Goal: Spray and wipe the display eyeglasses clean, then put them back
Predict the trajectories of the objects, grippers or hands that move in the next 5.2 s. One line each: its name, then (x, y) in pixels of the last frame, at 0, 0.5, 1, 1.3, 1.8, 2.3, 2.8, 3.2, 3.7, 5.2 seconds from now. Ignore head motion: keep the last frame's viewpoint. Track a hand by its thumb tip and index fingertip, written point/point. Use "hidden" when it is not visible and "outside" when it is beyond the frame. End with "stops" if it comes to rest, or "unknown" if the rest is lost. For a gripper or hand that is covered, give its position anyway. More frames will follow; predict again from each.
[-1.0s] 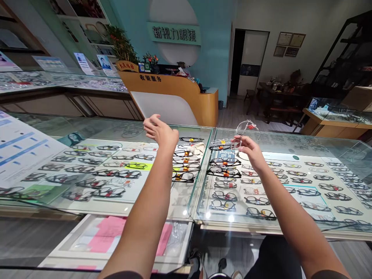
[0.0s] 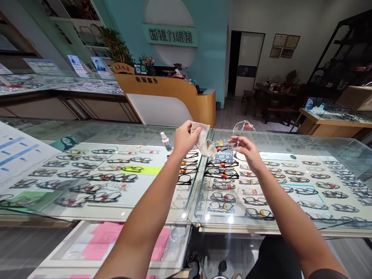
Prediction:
beige cleaning cloth: (203, 139) (223, 147) (230, 150) (228, 152) (231, 152) (233, 157) (235, 154) (229, 155) (227, 145) (226, 146)
clear-framed eyeglasses with red tag: (239, 136) (238, 136) (242, 135) (239, 136) (239, 134) (239, 136) (239, 136) (238, 137) (238, 139) (228, 148)
left hand: (200, 129)/(196, 131) (224, 134)/(216, 137) (229, 138)/(228, 143) (232, 143)/(222, 138) (231, 144)/(233, 154) (237, 151)/(236, 146) (234, 145)/(238, 148) (236, 145)/(233, 146) (220, 131)/(227, 139) (229, 144)/(228, 145)
right hand: (235, 148)/(232, 139) (234, 147)/(232, 139) (232, 145)/(231, 137) (229, 149)/(226, 141) (231, 149)/(227, 139) (237, 142)/(227, 140) (238, 140)/(230, 143) (235, 141)/(225, 141) (239, 140)/(231, 144) (232, 149)/(228, 158)

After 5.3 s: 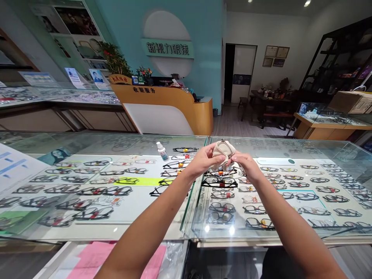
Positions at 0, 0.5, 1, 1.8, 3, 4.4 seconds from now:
beige cleaning cloth: (223, 153) (223, 155) (220, 157) (240, 189) (254, 200) (254, 200)
clear-framed eyeglasses with red tag: (226, 155) (221, 162) (221, 162) (247, 144) (234, 153) (235, 106)
left hand: (228, 157)/(227, 152) (222, 145)/(223, 154) (228, 149)/(222, 154) (247, 179)/(239, 185) (219, 148)/(214, 151) (228, 115)/(202, 90)
right hand: (229, 156)/(226, 166) (226, 159)/(222, 168) (223, 162)/(220, 170) (250, 142)/(245, 147) (241, 152)/(237, 161) (250, 121)/(261, 98)

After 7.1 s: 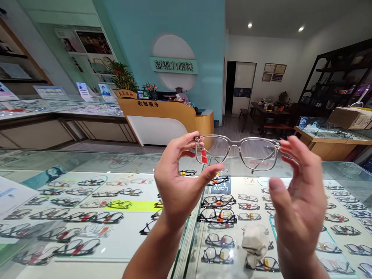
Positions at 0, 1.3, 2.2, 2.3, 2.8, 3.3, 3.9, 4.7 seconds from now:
clear-framed eyeglasses with red tag: (237, 151) (236, 143) (239, 146) (239, 147) (240, 149) (242, 149) (239, 148) (244, 157)
left hand: (223, 163)/(198, 134) (224, 152)/(210, 125) (230, 161)/(203, 128) (230, 161)/(205, 128) (230, 163)/(207, 127) (233, 162)/(210, 129) (228, 160)/(209, 130) (220, 142)/(231, 144)
right hand: (269, 181)/(290, 141) (251, 169)/(268, 132) (279, 145)/(270, 137) (279, 144)/(270, 138) (281, 146)/(273, 145) (281, 143)/(273, 144) (275, 142)/(265, 142) (234, 168)/(234, 142)

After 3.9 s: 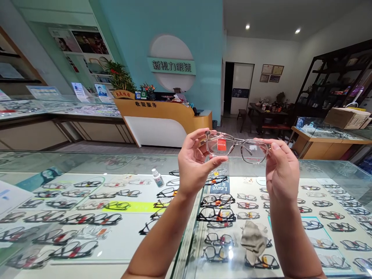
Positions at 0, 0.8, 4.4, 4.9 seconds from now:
clear-framed eyeglasses with red tag: (237, 147) (242, 156) (217, 191) (217, 191)
left hand: (227, 158)/(208, 130) (219, 142)/(230, 144) unknown
right hand: (272, 141)/(262, 141) (233, 167)/(233, 141) (215, 184)/(216, 184) (212, 184)/(216, 186)

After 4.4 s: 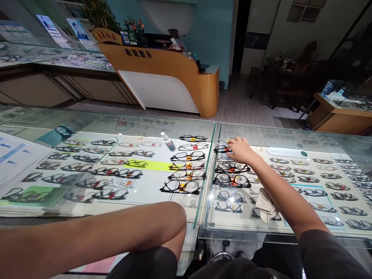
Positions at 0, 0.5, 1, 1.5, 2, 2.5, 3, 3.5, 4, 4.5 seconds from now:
black-framed eyeglasses with white tag: (224, 150) (226, 148) (245, 134) (248, 141) (234, 142) (243, 147) (246, 150) (252, 154) (254, 147) (251, 149)
right hand: (227, 151)/(227, 152) (225, 152)/(227, 153) (244, 141)/(243, 134) (249, 147)/(245, 139) (242, 157)/(237, 143) (248, 148)/(243, 150) (248, 150)/(249, 151) (255, 154)/(255, 157) (256, 147)/(254, 148) (253, 147)/(251, 149)

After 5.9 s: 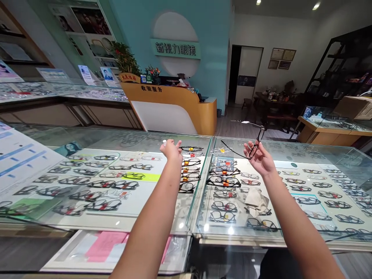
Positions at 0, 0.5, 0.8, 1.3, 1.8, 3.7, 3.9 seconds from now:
small white spray bottle: (165, 145) (184, 134) (217, 141) (221, 146) (218, 147) (154, 140) (154, 147)
black-framed eyeglasses with white tag: (257, 143) (256, 143) (255, 143) (246, 148) (238, 154) (240, 151) (240, 151)
left hand: (174, 141)/(169, 140) (189, 128)/(187, 129) (213, 133)/(213, 135) (227, 147)/(220, 140) (217, 134)/(220, 147) (166, 143)/(156, 140) (166, 143)/(158, 142)
right hand: (256, 140)/(257, 144) (257, 141)/(257, 144) (257, 142)/(256, 145) (247, 147)/(245, 147) (237, 153)/(238, 155) (241, 149)/(241, 151) (241, 149)/(241, 150)

